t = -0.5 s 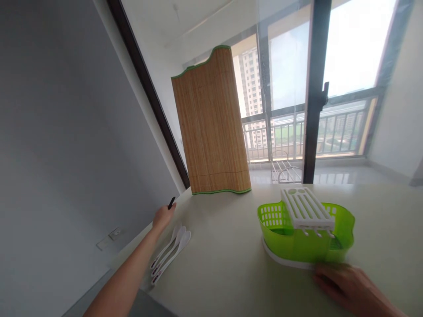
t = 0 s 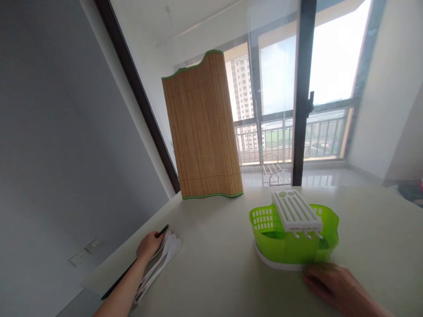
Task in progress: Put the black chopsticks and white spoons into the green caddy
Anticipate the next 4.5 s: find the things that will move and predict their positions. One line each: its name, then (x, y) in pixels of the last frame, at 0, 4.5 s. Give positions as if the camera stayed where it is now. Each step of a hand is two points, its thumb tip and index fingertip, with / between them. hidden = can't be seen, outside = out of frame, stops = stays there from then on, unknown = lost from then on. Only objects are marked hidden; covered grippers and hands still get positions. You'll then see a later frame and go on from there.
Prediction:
white spoon: (155, 262) (159, 251)
white spoon: (159, 263) (166, 253)
white spoon: (163, 266) (174, 253)
left hand: (165, 233)/(162, 237) (169, 268)/(168, 258)

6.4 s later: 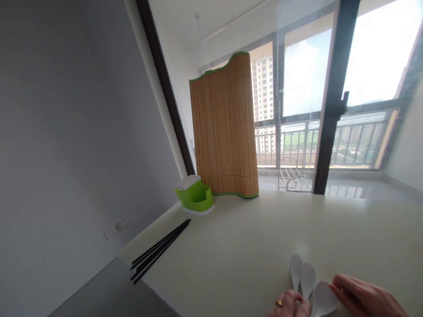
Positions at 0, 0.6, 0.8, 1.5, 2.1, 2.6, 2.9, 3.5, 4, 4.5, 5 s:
green utensil caddy: (195, 195) (195, 195) (195, 195) (195, 195) (195, 195) (195, 195) (195, 195) (196, 195) (239, 205) (286, 214) (294, 217)
pair of black chopsticks: (161, 249) (161, 249) (161, 249) (173, 255) (273, 294) (273, 288) (272, 281) stops

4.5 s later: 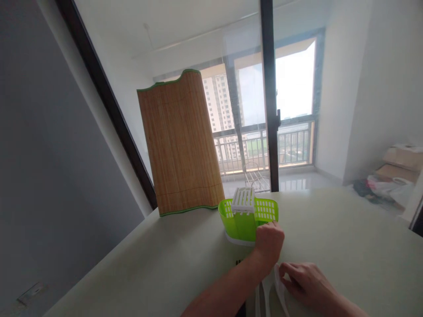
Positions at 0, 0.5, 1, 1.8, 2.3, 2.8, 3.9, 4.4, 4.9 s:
green utensil caddy: (249, 218) (254, 220) (254, 220) (255, 220) (265, 217) stops
pair of black chopsticks: (240, 294) (240, 294) (240, 294) (241, 296) (242, 302) hidden (249, 256) (234, 241) (237, 194)
left hand: (273, 230)/(276, 231) (248, 242)/(248, 241) (241, 265)/(236, 265) (239, 271)/(240, 271) (244, 279)/(243, 275) unknown
right hand: (287, 279)/(283, 280) (287, 279)/(284, 280) (287, 275)/(285, 279) (283, 239)/(280, 226) (296, 230)/(294, 219) (278, 249)/(271, 241) (251, 292)/(251, 295) (254, 294)/(248, 282) (256, 292)/(249, 290)

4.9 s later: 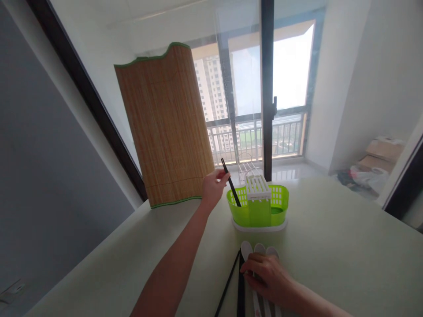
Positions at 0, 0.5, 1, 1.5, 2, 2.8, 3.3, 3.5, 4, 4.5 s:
pair of black chopsticks: (231, 184) (243, 186) stops
pair of black chopsticks: (228, 283) (228, 283) (228, 283) (228, 283) (222, 267) (207, 253) (212, 235) (212, 235) (220, 178) (241, 185)
left hand: (230, 175)/(230, 174) (245, 177)/(244, 178) (237, 193)/(237, 184) (237, 290)/(230, 265) (215, 281)/(217, 277) (212, 237)/(216, 233) (214, 233)/(214, 229) (214, 235)/(215, 231) (223, 179)/(223, 175) (242, 185)/(241, 186)
right hand: (249, 276)/(242, 275) (248, 278)/(245, 279) (248, 280)/(245, 281) (248, 288)/(244, 285) (249, 282)/(250, 284) (251, 279)/(257, 281) (251, 278)/(256, 280) stops

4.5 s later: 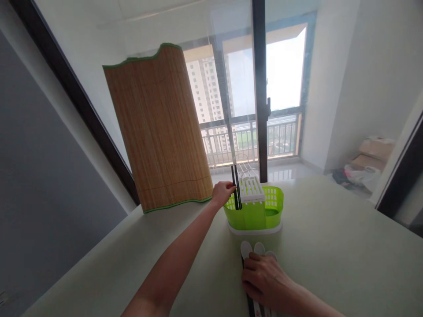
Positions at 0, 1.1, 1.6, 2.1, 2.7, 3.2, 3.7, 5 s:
pair of black chopsticks: (250, 299) (245, 307) (227, 308) (208, 309) (213, 246) (218, 247) (235, 256) (207, 177)
left hand: (237, 187)/(235, 188) (239, 267)/(231, 270) unknown
right hand: (245, 286)/(249, 286) (247, 288)/(250, 289) (247, 287)/(253, 290) (247, 286)/(253, 289) (247, 285)/(253, 288) (248, 289)/(252, 288) (245, 282)/(246, 268) (248, 280)/(243, 281)

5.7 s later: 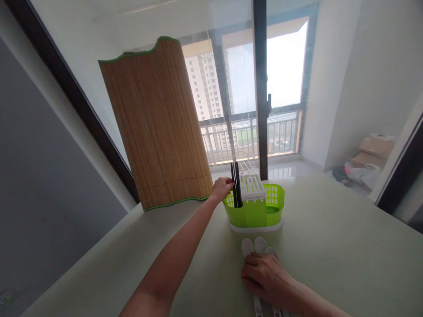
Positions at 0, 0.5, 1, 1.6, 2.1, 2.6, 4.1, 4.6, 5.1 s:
white spoon: (249, 252) (249, 252) (246, 279) (241, 262) (239, 255) (220, 186) (230, 193) stops
white spoon: (261, 247) (261, 247) (261, 247) (261, 247) (261, 247) (261, 247) (254, 281) (241, 243) (247, 246)
left hand: (234, 184)/(235, 184) (225, 188)/(226, 185) (238, 247)/(238, 241) (228, 232)/(228, 234) (232, 245)/(233, 239) (205, 176)/(203, 175) (241, 244)/(238, 245) (230, 227)/(230, 226) (239, 240)/(242, 236)
right hand: (246, 280)/(248, 283) (247, 279)/(248, 283) (246, 284)/(247, 288) (246, 278)/(240, 279) (250, 269)/(253, 273) (250, 271)/(253, 276) (247, 284)/(250, 287) (250, 264)/(246, 255) (249, 258)/(254, 261)

